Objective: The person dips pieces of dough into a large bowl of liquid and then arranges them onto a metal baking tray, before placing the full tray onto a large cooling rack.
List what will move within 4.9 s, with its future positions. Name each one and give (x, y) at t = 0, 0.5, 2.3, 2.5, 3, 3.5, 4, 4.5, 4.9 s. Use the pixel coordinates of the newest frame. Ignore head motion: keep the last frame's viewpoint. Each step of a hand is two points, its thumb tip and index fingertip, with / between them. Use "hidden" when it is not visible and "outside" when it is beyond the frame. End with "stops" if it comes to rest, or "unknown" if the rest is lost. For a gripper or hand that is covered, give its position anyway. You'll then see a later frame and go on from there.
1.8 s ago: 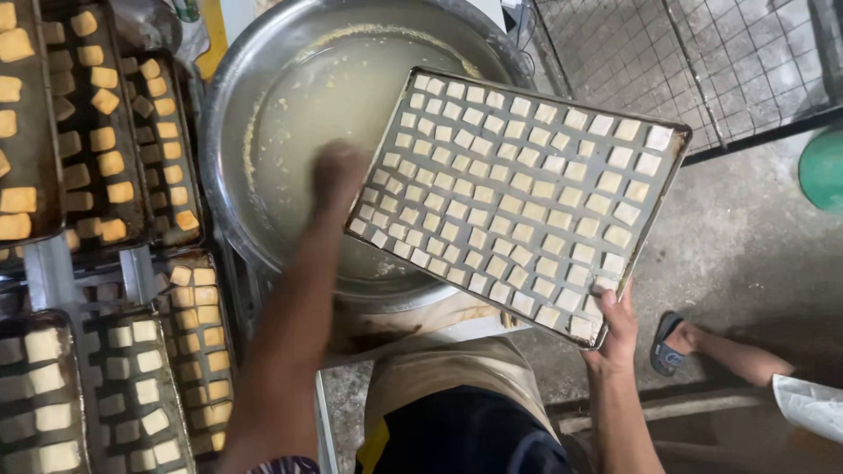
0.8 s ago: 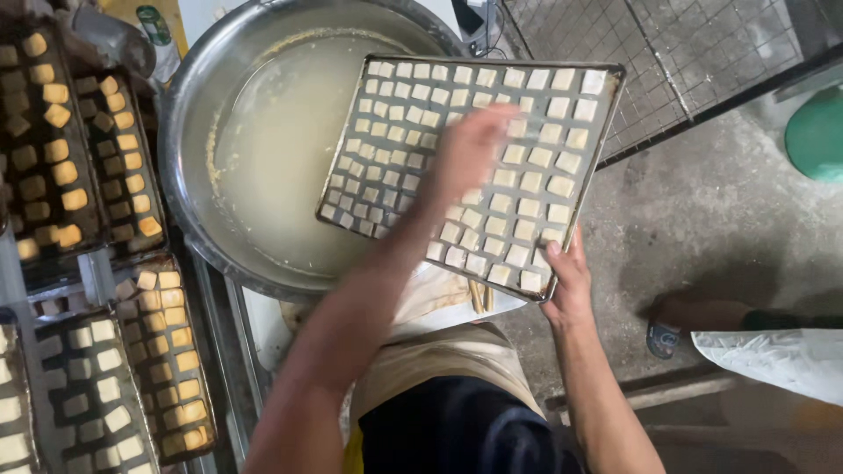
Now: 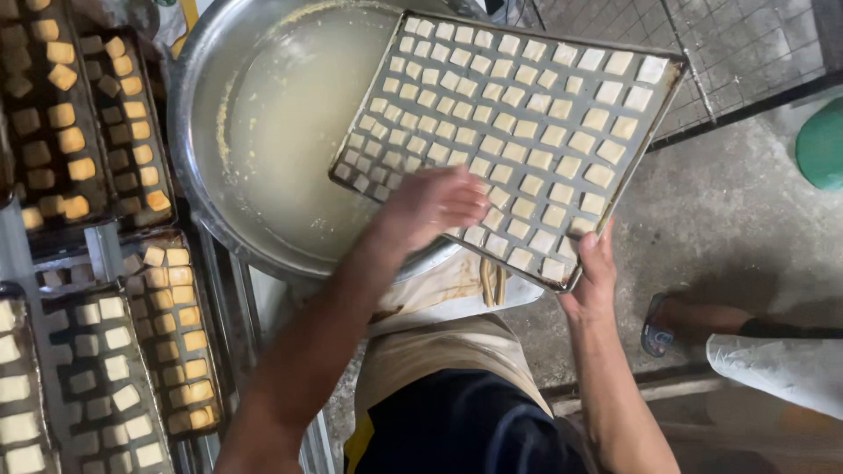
metal baking tray of dough squares: (501, 142) (488, 127) (500, 178) (479, 180) (478, 189) (514, 187) (513, 194) (535, 198) (540, 198)
left hand: (466, 166)/(480, 183) (408, 168)/(413, 169) (353, 65)/(370, 74) (527, 6)/(543, 23) (319, 80)/(323, 91) (404, 69)/(418, 79) (321, 72)/(317, 91) (364, 131)/(372, 134) (443, 106)/(462, 115)
right hand: (592, 232)/(603, 193) (577, 208)/(590, 172) (598, 279)/(611, 228) (570, 268)/(580, 220) (587, 280)/(599, 229) (609, 279)/(625, 233) (628, 286)/(635, 237) (653, 292)/(658, 233) (648, 289)/(651, 232)

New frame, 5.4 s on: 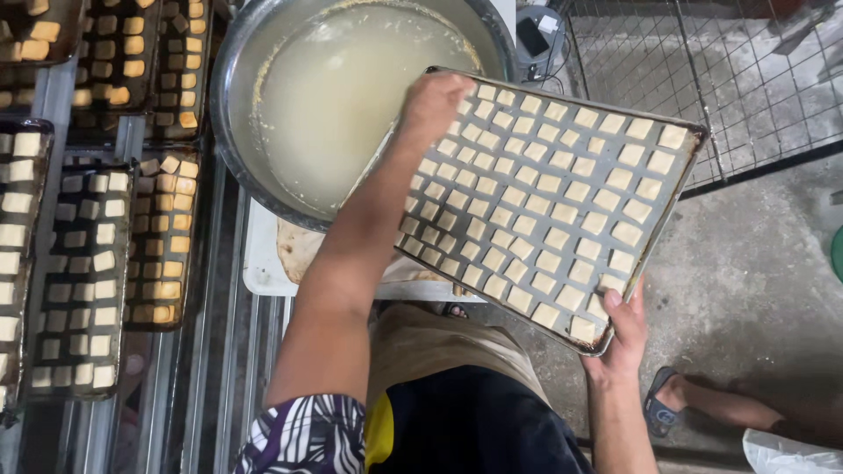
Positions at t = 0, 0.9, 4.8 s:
left hand: (458, 91)/(472, 88) (347, 202)/(354, 204) outside
right hand: (606, 295)/(620, 250) (651, 255)/(665, 213) unknown

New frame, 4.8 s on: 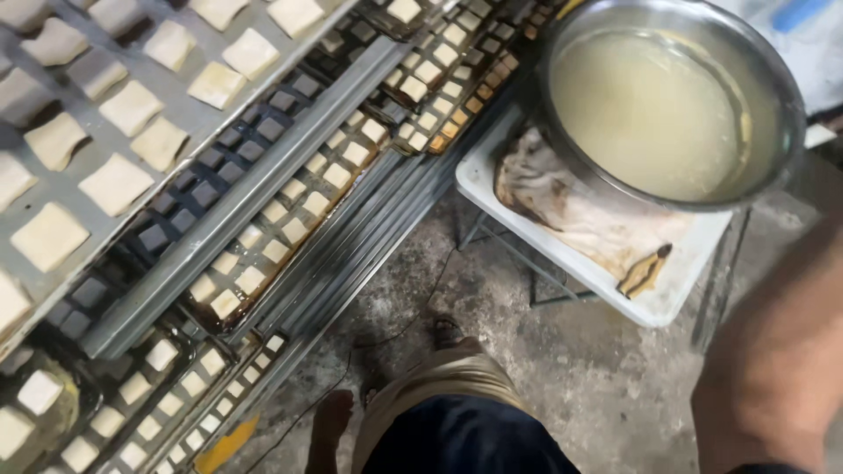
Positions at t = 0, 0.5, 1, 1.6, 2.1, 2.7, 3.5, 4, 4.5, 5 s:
metal baking tray of dough squares: (112, 112) (112, 112) (112, 112) (8, 148) (141, 90) (490, 118) outside (748, 214) (681, 227) (701, 228)
left hand: (350, 403)/(357, 398) (350, 455)/(353, 459) (327, 456)/(331, 455) (296, 469)/(300, 465) (304, 472)/(305, 464) (340, 424)/(339, 437) (519, 159)/(514, 161) (568, 122)/(557, 122) (767, 193)/(765, 203) (544, 141)/(537, 148)

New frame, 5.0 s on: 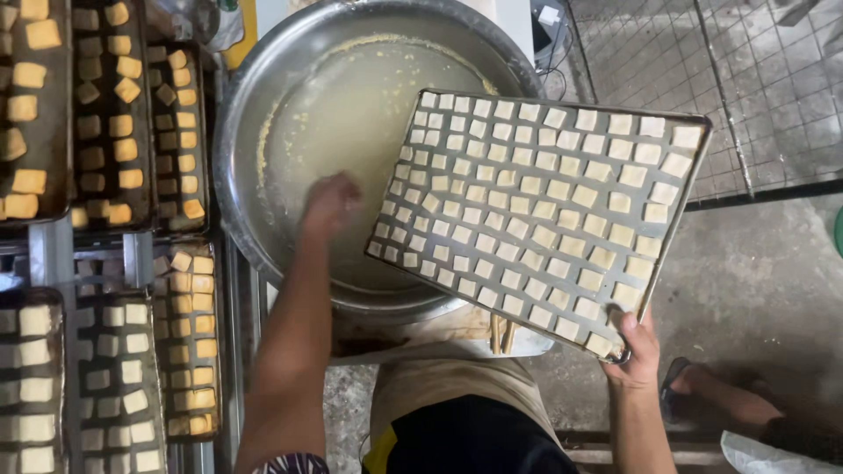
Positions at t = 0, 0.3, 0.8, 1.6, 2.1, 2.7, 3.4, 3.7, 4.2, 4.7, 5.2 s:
metal baking tray of dough squares: (529, 211) (531, 209) (533, 209) (519, 176) (559, 169) (519, 151) (577, 192) (559, 195) (533, 198) (542, 206) (544, 215)
left hand: (345, 195)/(348, 198) (530, 227)/(539, 227) (324, 196)/(317, 197) (458, 209)/(459, 207) (362, 179)/(377, 189) (401, 181)/(407, 180) (397, 188)/(399, 193) (471, 231)/(466, 224) (580, 300)/(573, 292) (422, 197)/(425, 195) (369, 184)/(371, 185)
right hand: (629, 316)/(639, 268) (627, 310)/(636, 262) (632, 316)/(643, 268) (619, 272)/(622, 227) (650, 277)/(648, 242) (615, 237)/(614, 199) (670, 316)/(659, 267) (656, 303)/(653, 261) (633, 302)/(638, 253) (639, 308)/(645, 258) (650, 319)/(653, 262)

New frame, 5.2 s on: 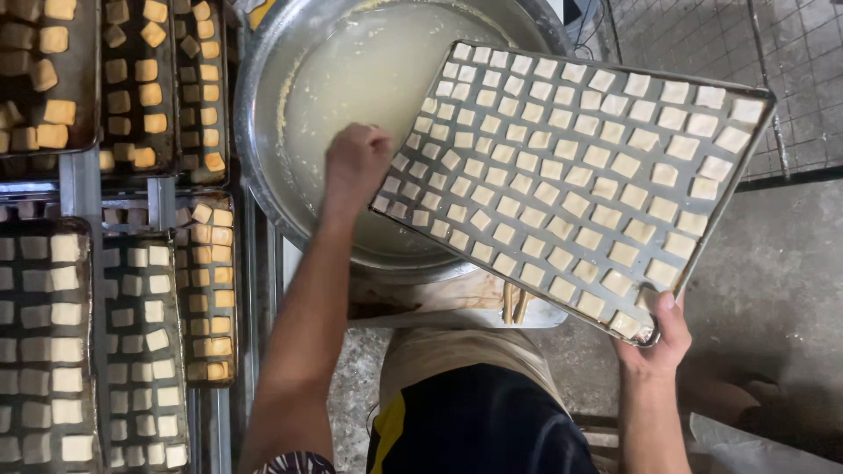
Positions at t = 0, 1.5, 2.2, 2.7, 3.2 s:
metal baking tray of dough squares: (564, 182) (534, 193) (533, 193) (547, 199) (541, 204)
left hand: (386, 147)/(388, 149) (336, 136)/(316, 135) (428, 47)/(436, 69) (389, 98)/(405, 110) (409, 40)/(422, 46)
right hand: (668, 286)/(675, 230) (641, 302)/(656, 255) (632, 295)/(638, 249) (653, 304)/(654, 248) (645, 310)/(648, 254)

